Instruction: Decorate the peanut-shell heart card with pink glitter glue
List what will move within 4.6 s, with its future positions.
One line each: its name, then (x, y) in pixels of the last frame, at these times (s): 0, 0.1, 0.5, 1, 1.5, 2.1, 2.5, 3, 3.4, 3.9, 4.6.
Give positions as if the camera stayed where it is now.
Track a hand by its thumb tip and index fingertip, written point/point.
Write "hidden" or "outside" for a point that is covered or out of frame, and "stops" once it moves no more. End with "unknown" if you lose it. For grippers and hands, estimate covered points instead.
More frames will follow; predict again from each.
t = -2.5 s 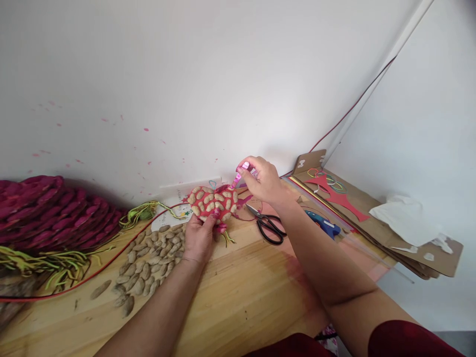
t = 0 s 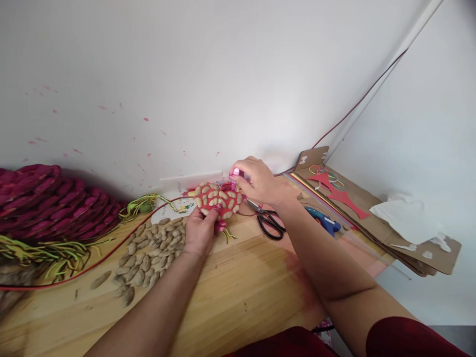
pink glitter glue pen: (234, 179) (234, 180) (231, 182) (235, 182) (234, 181) (237, 179) (238, 179) (240, 175) (243, 170) stops
left hand: (224, 205)/(215, 206) (224, 206)/(215, 207) (223, 206)/(214, 208) (223, 204)/(212, 208) (223, 205)/(212, 208) (222, 204)/(211, 207) (221, 203)/(211, 207) (220, 201)/(209, 207) (220, 203)/(210, 204) (215, 203)/(211, 204) (214, 203)/(210, 204)
right hand: (233, 176)/(232, 180) (233, 177)/(231, 180) (232, 180)/(231, 184) (234, 179)/(236, 185) (234, 178)/(233, 183) (236, 176)/(235, 181) (236, 176)/(236, 181) (239, 172)/(238, 177) (243, 164)/(242, 170) stops

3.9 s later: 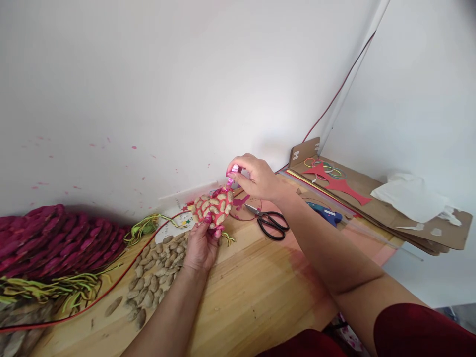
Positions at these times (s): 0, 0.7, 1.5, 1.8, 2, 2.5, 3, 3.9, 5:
pink glitter glue pen: (231, 178) (232, 180) (238, 173) stops
right hand: (231, 174)/(230, 178) (232, 174)/(231, 180) (236, 160)/(237, 167) (234, 161)/(237, 168) (237, 158)/(239, 166) (240, 157)/(240, 164) (236, 161)/(237, 170) (240, 158)/(239, 168) (240, 159)/(239, 168)

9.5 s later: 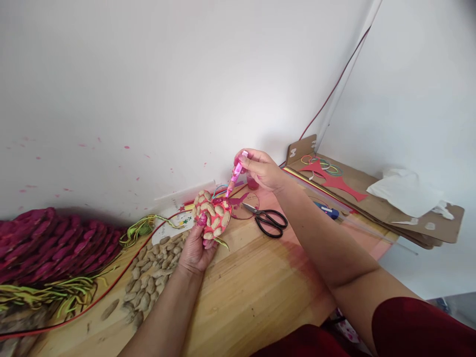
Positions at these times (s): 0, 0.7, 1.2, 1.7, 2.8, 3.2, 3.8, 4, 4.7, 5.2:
pink glitter glue pen: (237, 173) (236, 176) (239, 174) (237, 177) (237, 181) (238, 179) (236, 186) (234, 183) (232, 188) (231, 186)
right hand: (236, 157)/(237, 165) (233, 160)/(236, 170) (235, 160)/(237, 169) (232, 162)/(235, 171) (230, 167)/(236, 174) (231, 165)/(237, 172) (227, 173)/(234, 180) (229, 171)/(234, 178) (227, 178)/(231, 184) (226, 178)/(230, 183)

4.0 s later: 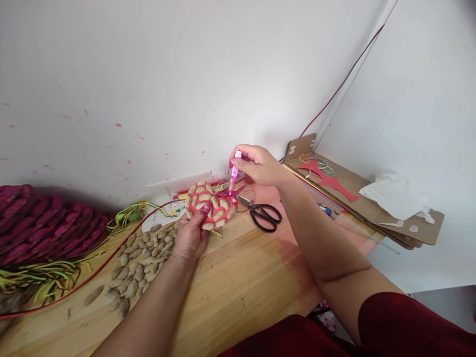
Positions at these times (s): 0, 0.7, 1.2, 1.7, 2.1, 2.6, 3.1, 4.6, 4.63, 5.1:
pink glitter glue pen: (234, 174) (232, 178) (231, 176) (232, 173) (234, 171) (235, 171) (233, 172) (231, 172) (230, 174) (223, 182)
right hand: (230, 161)/(234, 168) (227, 168)/(231, 174) (227, 167)/(230, 173) (227, 165)/(232, 173) (229, 162)/(233, 169) (230, 163)/(234, 170) (229, 163)/(234, 170) (226, 162)/(231, 170) (225, 164)/(229, 172) (217, 171)/(223, 177)

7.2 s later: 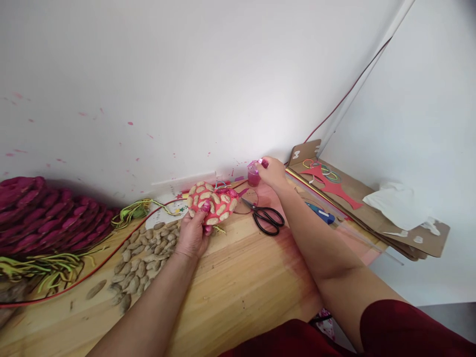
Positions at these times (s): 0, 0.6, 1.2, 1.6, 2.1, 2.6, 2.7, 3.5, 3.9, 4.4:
pink glitter glue pen: (256, 167) (235, 166) (252, 191) (250, 197) (247, 201) (249, 199) (249, 199) (249, 201) (248, 205) (247, 206)
left hand: (214, 202)/(203, 208) (215, 202)/(207, 205) (218, 204)/(212, 206) (221, 207)/(216, 205) stops
right hand: (256, 162)/(257, 168) (232, 148)/(237, 161) (260, 183)/(255, 187) (256, 192)/(252, 193) (250, 198)/(245, 198) (253, 196)/(248, 197) (252, 196)/(248, 196) (251, 198)/(247, 200) (247, 203)/(244, 205) (247, 204)/(244, 206)

